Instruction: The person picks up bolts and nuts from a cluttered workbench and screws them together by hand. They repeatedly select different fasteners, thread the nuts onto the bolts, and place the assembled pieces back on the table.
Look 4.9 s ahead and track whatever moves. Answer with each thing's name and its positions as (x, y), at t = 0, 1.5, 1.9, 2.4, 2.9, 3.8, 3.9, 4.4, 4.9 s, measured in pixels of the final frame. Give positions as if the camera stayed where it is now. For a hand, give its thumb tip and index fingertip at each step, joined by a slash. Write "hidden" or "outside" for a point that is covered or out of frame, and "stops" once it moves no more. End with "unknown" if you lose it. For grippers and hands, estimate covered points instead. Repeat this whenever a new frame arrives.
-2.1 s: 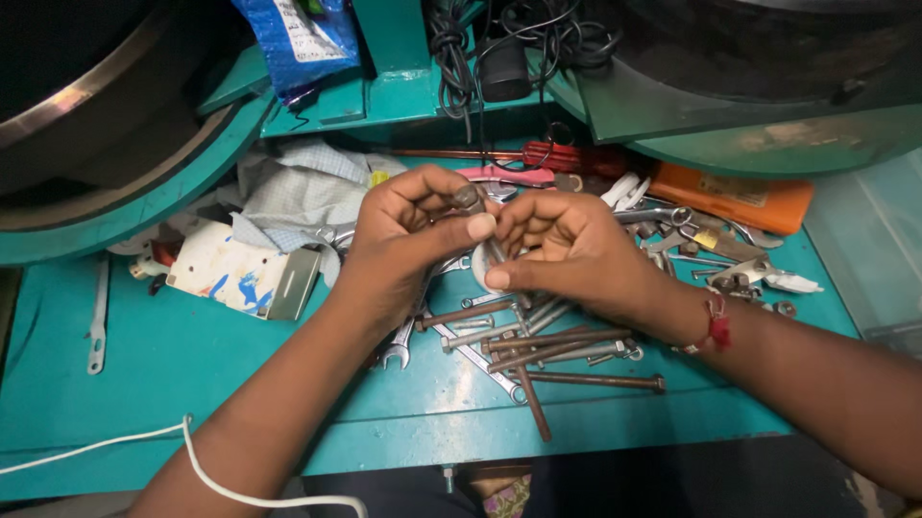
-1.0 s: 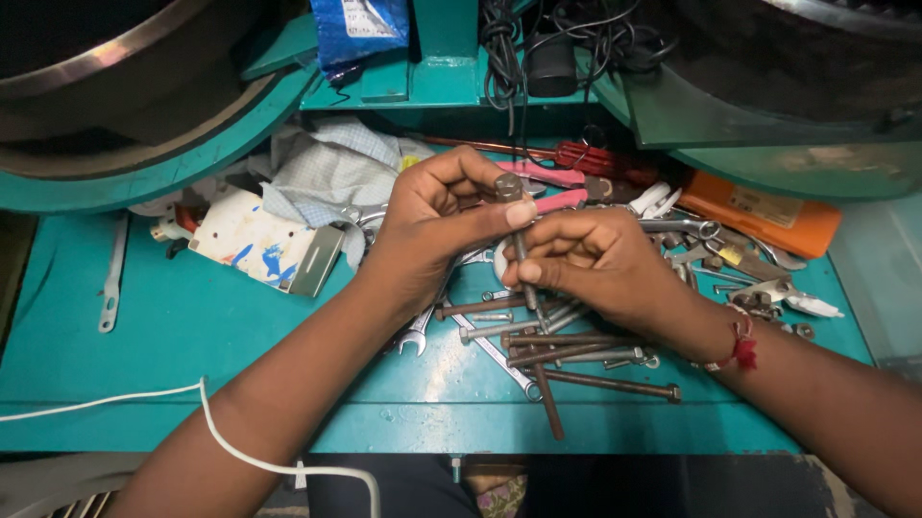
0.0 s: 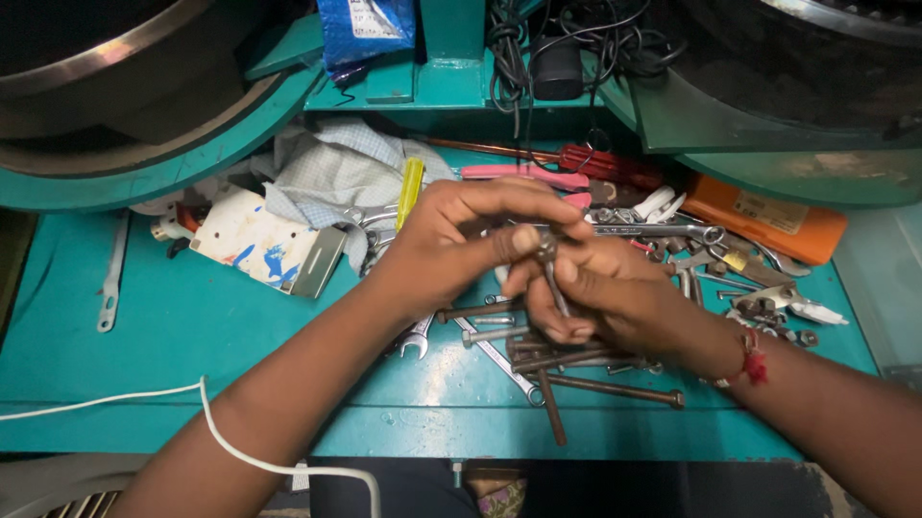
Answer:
long steel hex bolt with a nut under its head: (555, 281) (566, 263) (576, 265) (563, 258) (566, 264) (529, 246) (506, 242) (520, 243) (522, 251)
left hand: (537, 237)/(567, 212) (551, 235)/(562, 228) (558, 241)/(568, 215) (551, 243)/(575, 219) (549, 242)/(552, 224) (521, 198)/(542, 191) (504, 170)/(533, 170) (529, 173)/(559, 175) (536, 187)/(565, 178)
right hand: (559, 259)/(516, 295) (554, 277)/(570, 326) (556, 273)/(550, 298) (563, 264)/(545, 308) (572, 248)/(544, 299) (525, 326)/(506, 310) (530, 367)/(514, 335) outside outside

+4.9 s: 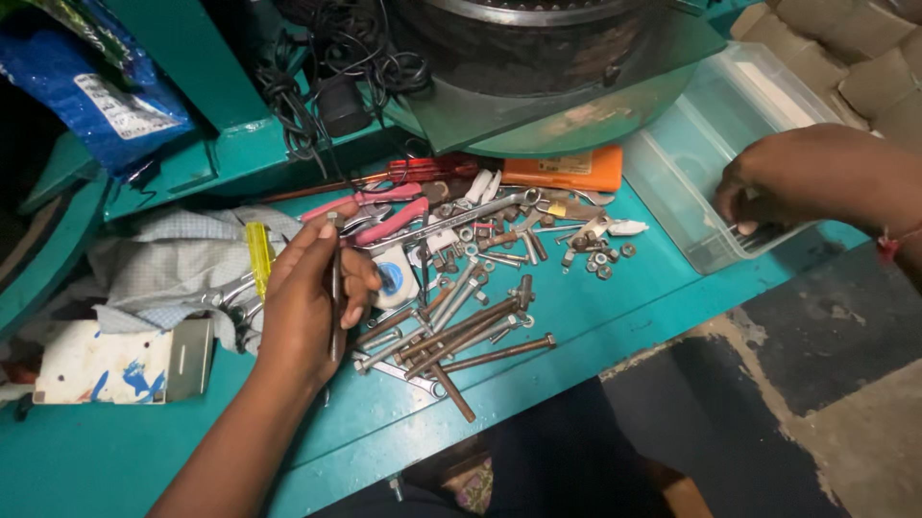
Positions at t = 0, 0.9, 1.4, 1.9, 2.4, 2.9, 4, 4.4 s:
long steel hex bolt with a nut under its head: (336, 288) (362, 331) (393, 249) (351, 212) (363, 215) (306, 199) (331, 214) (319, 227)
left hand: (326, 225)/(357, 205) (321, 270)/(327, 226) (334, 282)/(325, 211) (326, 251)/(322, 210) (309, 246)/(345, 218) (261, 226)/(277, 200) (282, 239)/(290, 216) (290, 251)/(199, 167)
right hand: (747, 232)/(738, 221) (403, 295)/(360, 286) (400, 268)/(383, 263) (404, 267)/(398, 249) (405, 290)/(395, 268) (400, 199)/(413, 169) (407, 199)/(411, 175) (411, 162)/(403, 177)

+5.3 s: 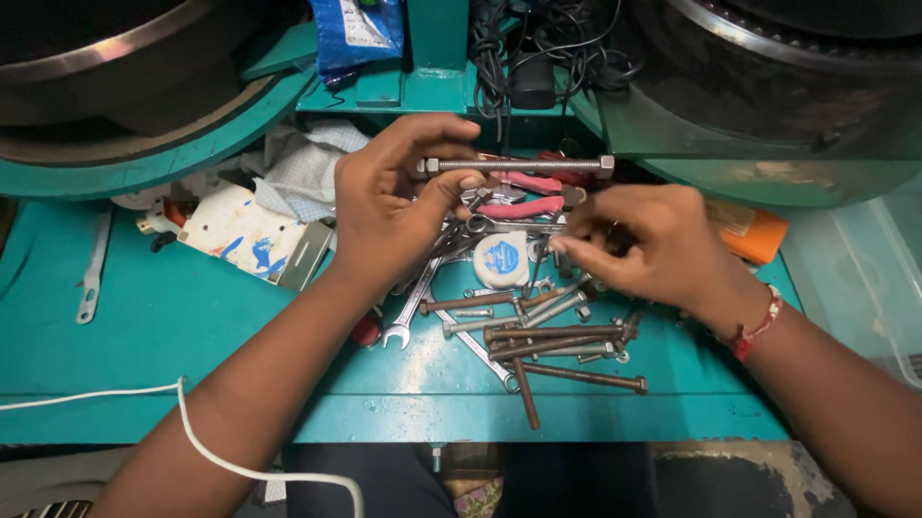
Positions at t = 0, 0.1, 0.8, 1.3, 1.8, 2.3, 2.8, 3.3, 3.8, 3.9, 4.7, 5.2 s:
long steel hex bolt with a nut under its head: (516, 165) (515, 166) (497, 165) (505, 183) (502, 184) (508, 185) (511, 189) (516, 195) (522, 204) (521, 207) (518, 210) (526, 228)
steel hex nut: (606, 167) (604, 167) (578, 164) (586, 195) (583, 192) (583, 194) (587, 200) (587, 210) (596, 218) (596, 222) stops
left hand: (475, 171)/(471, 125) (471, 174)/(470, 126) (465, 175)/(459, 132) (472, 189)/(467, 143) (473, 189)/(467, 145) (476, 192)/(470, 152) (480, 196)/(474, 154) (483, 202)/(480, 161) (487, 205)/(485, 169) (490, 208)/(488, 171) (481, 207)/(484, 174) (486, 226)/(521, 192)
right hand: (561, 246)/(574, 222) (565, 228)/(580, 193) (559, 252)/(591, 241) (589, 200)/(577, 193) (589, 205)/(579, 176) (574, 214)/(601, 177) (588, 224)/(592, 204) (568, 227)/(595, 197) (571, 230)/(597, 196) (577, 227)/(595, 216) (567, 231)/(598, 213) (600, 181)/(595, 247)

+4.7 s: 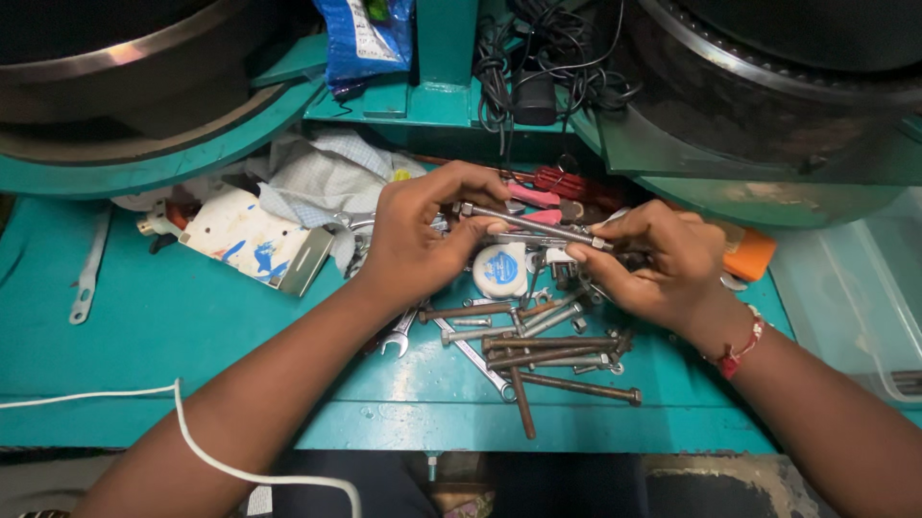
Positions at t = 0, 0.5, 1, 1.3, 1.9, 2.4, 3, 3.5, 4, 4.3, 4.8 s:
long steel hex bolt with a nut under its head: (530, 226) (539, 244) (554, 246) (549, 226) (517, 178) (539, 188) (527, 198) (528, 204) (528, 196) stops
steel hex nut: (598, 243) (603, 244) (614, 241) (609, 223) (575, 152) (572, 151) (564, 164) (569, 176) (560, 168) (565, 172) (558, 163)
left hand: (495, 222)/(500, 191) (501, 241)/(539, 211) (525, 228)/(535, 261) (529, 237)/(547, 211) (496, 191)/(516, 171) (513, 209)/(525, 213) (511, 189)/(526, 214) (504, 187)/(523, 212) (507, 193)/(525, 219) (506, 193)/(520, 215) (507, 182)/(513, 207)
right hand: (576, 248)/(607, 231) (609, 201)/(603, 264) (618, 203)/(605, 259) (612, 197)/(598, 217) (566, 174)/(559, 132) (549, 188)/(559, 144) (536, 204)/(549, 143) (535, 202)/(555, 159) (530, 206)/(548, 155) (530, 206)/(550, 179) (531, 208)/(553, 179)

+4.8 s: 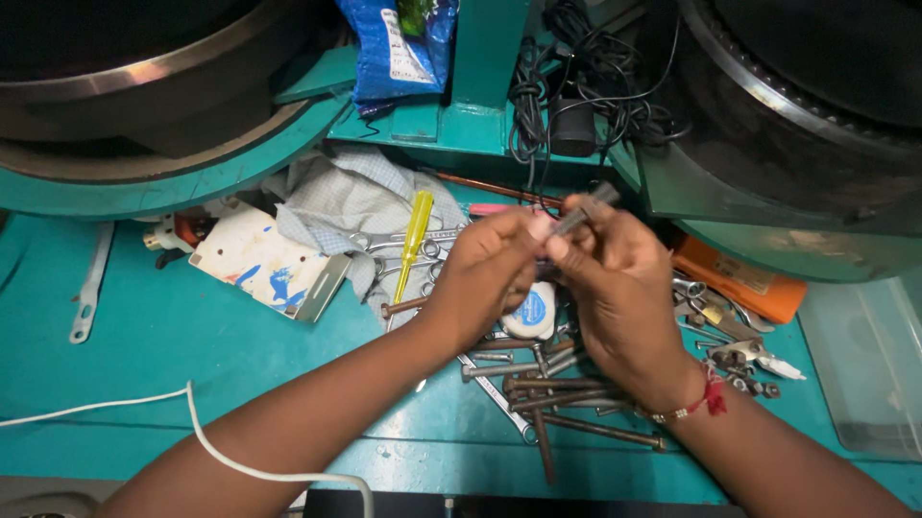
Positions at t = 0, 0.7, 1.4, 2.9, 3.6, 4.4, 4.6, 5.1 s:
long steel hex bolt with a nut under its head: (559, 230) (528, 189) (517, 191) (530, 207) (549, 225) (508, 191) (540, 213) (527, 209)
steel hex nut: (591, 206) (551, 161) (536, 166) (546, 192) (563, 217) (521, 179) (554, 206) (536, 203)
left hand: (539, 222)/(542, 246) (502, 185)/(520, 219) (497, 185)/(502, 204) (512, 207)/(514, 213) (537, 229)/(533, 229) (498, 188)/(485, 208) (528, 211)/(515, 222) (512, 201)/(495, 215)
right hand: (561, 249)/(584, 221) (627, 227)/(579, 164) (685, 198)/(591, 158) (635, 228)/(563, 173) (653, 206)/(572, 185) (622, 211)/(561, 204) (626, 211)/(555, 182) (640, 209)/(544, 207)

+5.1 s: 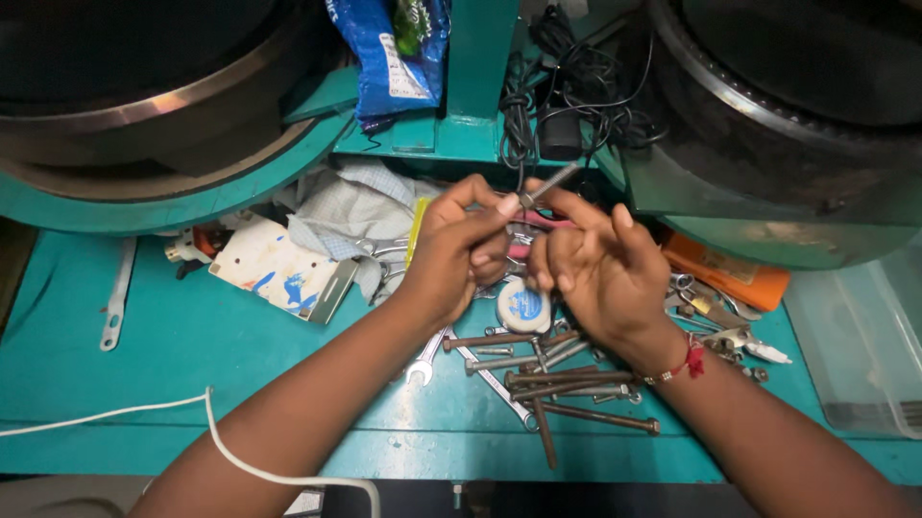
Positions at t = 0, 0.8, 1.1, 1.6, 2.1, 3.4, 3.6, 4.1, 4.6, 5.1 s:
long steel hex bolt with a nut under its head: (519, 206) (496, 214) (510, 231) (507, 220) (498, 199) (524, 226) (527, 190) (535, 213) (527, 214) (543, 208)
steel hex nut: (527, 200) (508, 204) (523, 221) (519, 211) (509, 185) (539, 197) (543, 199) (536, 233) stops
left hand: (505, 199)/(489, 213) (442, 163)/(470, 222) (443, 167)/(481, 236) (430, 165)/(483, 224) (419, 155)/(475, 213) (505, 206)/(502, 157) (503, 208)/(498, 142) (524, 235)/(547, 166) (526, 242)/(527, 149) (532, 235)/(514, 123)
right hand: (628, 203)/(535, 204) (617, 200)/(552, 228) (625, 208)/(532, 223) (622, 206)/(548, 245) (584, 230)/(554, 285) (559, 234)/(557, 220) (580, 213)/(563, 189) (539, 256)/(514, 248) (537, 259)/(508, 240) (529, 259)/(506, 230)

